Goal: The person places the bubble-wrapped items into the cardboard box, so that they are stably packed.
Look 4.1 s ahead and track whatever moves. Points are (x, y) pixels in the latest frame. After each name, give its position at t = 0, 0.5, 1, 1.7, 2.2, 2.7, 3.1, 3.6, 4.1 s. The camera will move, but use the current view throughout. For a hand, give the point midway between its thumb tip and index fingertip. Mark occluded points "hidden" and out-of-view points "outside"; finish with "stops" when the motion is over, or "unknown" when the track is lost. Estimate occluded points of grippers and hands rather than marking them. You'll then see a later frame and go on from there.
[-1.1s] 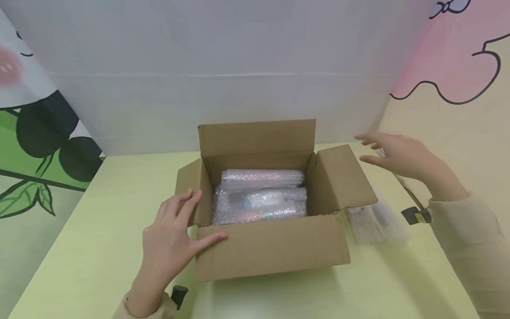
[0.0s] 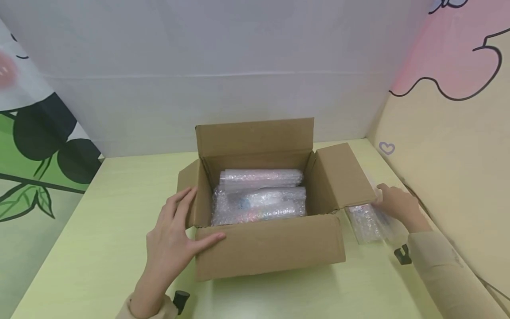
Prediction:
bubble-wrapped blue and pink tube: (387, 213) (388, 211) (391, 189) (393, 143) (365, 124) (306, 153) (269, 182) (256, 194) (253, 202)
right hand: (364, 194) (367, 195) (382, 185) (390, 145) (365, 132) (305, 153) (265, 179) (245, 191) (242, 200)

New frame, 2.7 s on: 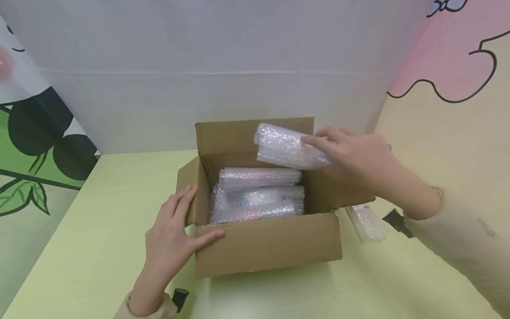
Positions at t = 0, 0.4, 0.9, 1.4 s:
bubble-wrapped blue and pink tube: (307, 152) (269, 180) (256, 192) (253, 200)
right hand: (306, 152) (265, 177) (245, 189) (242, 198)

